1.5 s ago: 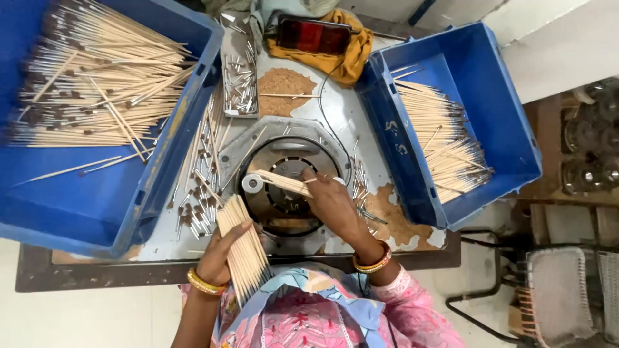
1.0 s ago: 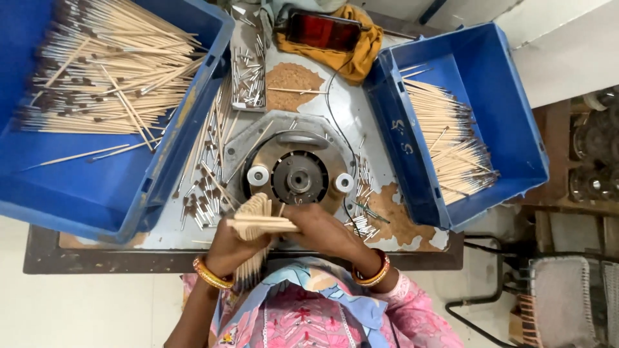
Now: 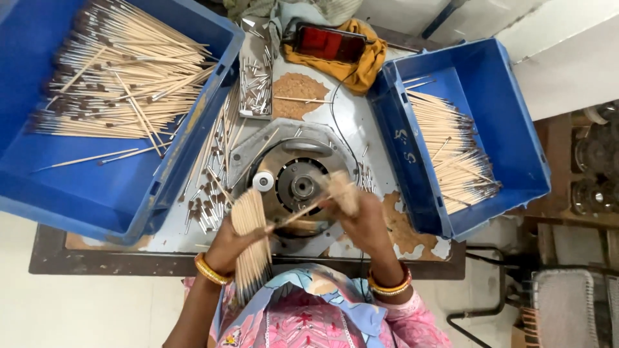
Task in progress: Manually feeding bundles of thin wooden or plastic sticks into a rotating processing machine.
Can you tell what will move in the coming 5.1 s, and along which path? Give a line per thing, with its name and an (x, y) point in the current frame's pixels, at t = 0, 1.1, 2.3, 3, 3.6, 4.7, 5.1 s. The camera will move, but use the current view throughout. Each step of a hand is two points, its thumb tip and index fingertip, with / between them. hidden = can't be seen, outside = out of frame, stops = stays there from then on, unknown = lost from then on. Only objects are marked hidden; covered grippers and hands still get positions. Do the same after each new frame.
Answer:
small bundle of wooden paintbrushes: (342, 193) (299, 187) (285, 214) (303, 184) (296, 187) (303, 193) (334, 192)
left hand: (267, 230)/(263, 215) (246, 229)/(246, 225) (272, 240)/(265, 218) (258, 241)/(253, 222) (250, 228)/(252, 223) (265, 242)/(261, 223) (264, 229)/(261, 220)
right hand: (329, 208)/(325, 195) (318, 196)/(314, 179) (287, 226)/(284, 204) (308, 195)/(309, 180) (313, 197)/(312, 177) (303, 203)/(306, 192) (334, 199)/(338, 185)

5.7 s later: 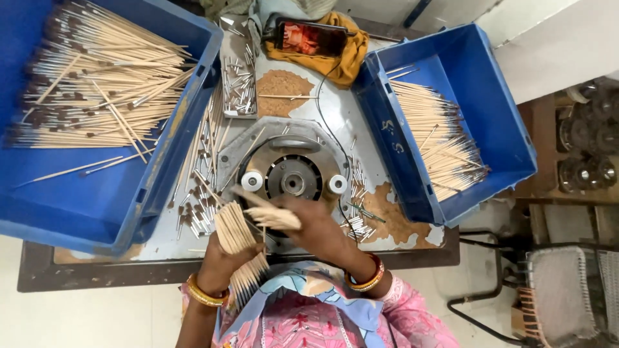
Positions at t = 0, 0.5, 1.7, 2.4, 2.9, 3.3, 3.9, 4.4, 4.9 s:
large bundle of wooden paintbrushes: (240, 251) (235, 249) (236, 252) (243, 243) (243, 243) (243, 243) (190, 260) (195, 268) (192, 276)
small bundle of wooden paintbrushes: (277, 217) (289, 184) (285, 199) (288, 201) (442, 174) hidden hidden hidden hidden
left hand: (259, 248)/(253, 232) (239, 229)/(242, 223) (250, 242)/(246, 231) (255, 233)/(253, 222) (256, 233)/(251, 224) (257, 232)/(253, 225) (199, 245)/(192, 239) (203, 255)/(198, 246) (197, 261)/(191, 252)
right hand: (277, 227)/(275, 204) (308, 191)/(305, 173) (294, 204)/(285, 189) (293, 211)/(294, 199) (452, 181)/(450, 168) (411, 190)/(412, 177) (309, 252)/(313, 247) (299, 263)/(307, 251) (305, 259)/(306, 253)

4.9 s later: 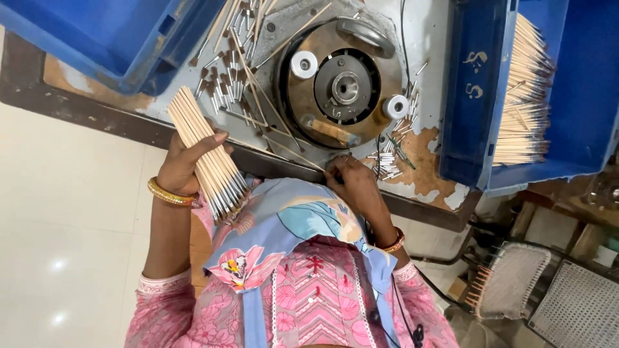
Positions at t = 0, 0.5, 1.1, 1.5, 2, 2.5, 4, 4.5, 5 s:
large bundle of wooden paintbrushes: (208, 153) (265, 154) (250, 146) (286, 135) (257, 151) (270, 131) (286, 141) (258, 147) (270, 136)
single wooden paintbrush: (295, 155) (382, 110) (369, 84) (308, 117) (346, 79) hidden hidden hidden hidden
small bundle of wooden paintbrushes: hidden hidden hidden hidden hidden (407, 103) (314, 127) (346, 80) (374, 80)
left hand: (218, 139)/(212, 127) (282, 149)/(278, 135) (264, 136)/(264, 123) (299, 148)/(298, 129) (265, 138)/(265, 127) (292, 133)/(289, 115) (306, 145)/(308, 118) (272, 133)/(271, 124) (287, 123)/(285, 116)
right hand: (328, 178)/(331, 172) (445, 125)/(431, 124) (357, 76)/(360, 78) (326, 131)/(333, 130) (358, 91)/(362, 88) (417, 103)/(414, 97) (339, 142)/(337, 131) (363, 93)/(362, 85) (392, 106)/(392, 95)

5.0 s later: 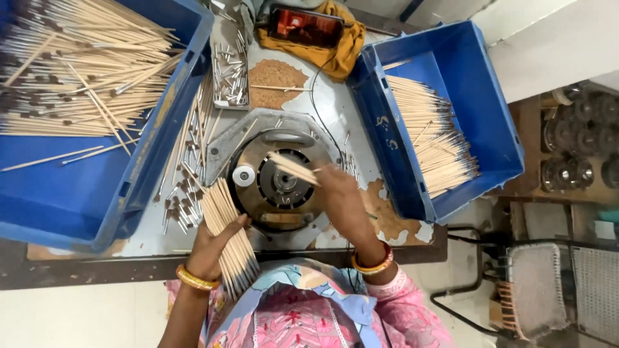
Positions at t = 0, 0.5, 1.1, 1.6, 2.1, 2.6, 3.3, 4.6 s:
small bundle of wooden paintbrushes: (296, 170) (283, 193) (275, 176) (334, 178) (292, 180) (277, 176) (327, 178) (284, 186)
left hand: (241, 223)/(239, 217) (247, 239)/(242, 222) (230, 231)/(233, 225) (246, 227)/(243, 217) (242, 231)/(243, 222) (232, 226)/(234, 219) (247, 233)/(249, 224) (240, 239)/(240, 228)
right hand: (318, 184)/(314, 177) (286, 210)/(278, 198) (296, 180)/(289, 170) (324, 182)/(321, 177) (293, 191)/(288, 182) (301, 185)/(295, 167) (324, 185)/(321, 180) (293, 193)/(287, 178)

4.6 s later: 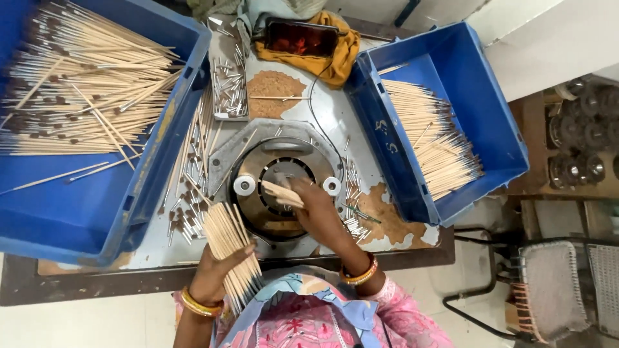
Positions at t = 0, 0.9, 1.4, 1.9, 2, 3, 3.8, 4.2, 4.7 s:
small bundle of wooden paintbrushes: (285, 195) (276, 207) (278, 189) (260, 240) (286, 218) (279, 189) (290, 188) (295, 188) (282, 186)
left hand: (244, 249)/(245, 238) (250, 247)/(246, 235) (246, 242)/(246, 235) (260, 253)/(259, 231) (261, 250)/(258, 237) (240, 242)/(243, 235) (245, 238)/(244, 226) (246, 245)/(247, 237) (242, 232)/(247, 227)
right hand: (294, 202)/(288, 187) (282, 222)/(282, 209) (303, 196)/(297, 181) (293, 242)/(275, 230) (308, 225)/(296, 210) (307, 198)/(297, 177) (312, 197)/(304, 184) (298, 201)/(290, 190) (307, 192)/(300, 177)

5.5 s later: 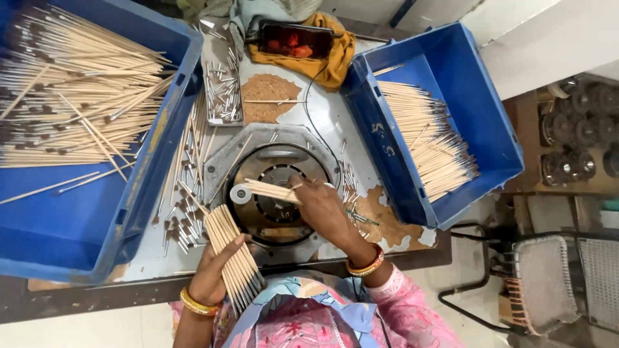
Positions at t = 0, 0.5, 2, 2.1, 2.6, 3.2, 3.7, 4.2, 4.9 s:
small bundle of wooden paintbrushes: (275, 191) (255, 242) (283, 193) (275, 214) (279, 195) (316, 196) (283, 202) (279, 195) (295, 203)
left hand: (240, 240)/(242, 234) (260, 250)/(250, 227) (246, 251)/(245, 238) (251, 261)/(243, 237) (237, 249)/(237, 239) (250, 249)/(256, 244) (246, 254)/(247, 243) (250, 248)/(247, 239) (261, 254)/(260, 241)
right hand: (304, 198)/(293, 179) (280, 246)/(275, 234) (292, 203)/(291, 185) (276, 228)/(279, 216) (298, 199)/(292, 187) (315, 204)/(314, 193) (296, 213)/(287, 196) (305, 203)/(297, 182) (282, 223)/(293, 227)

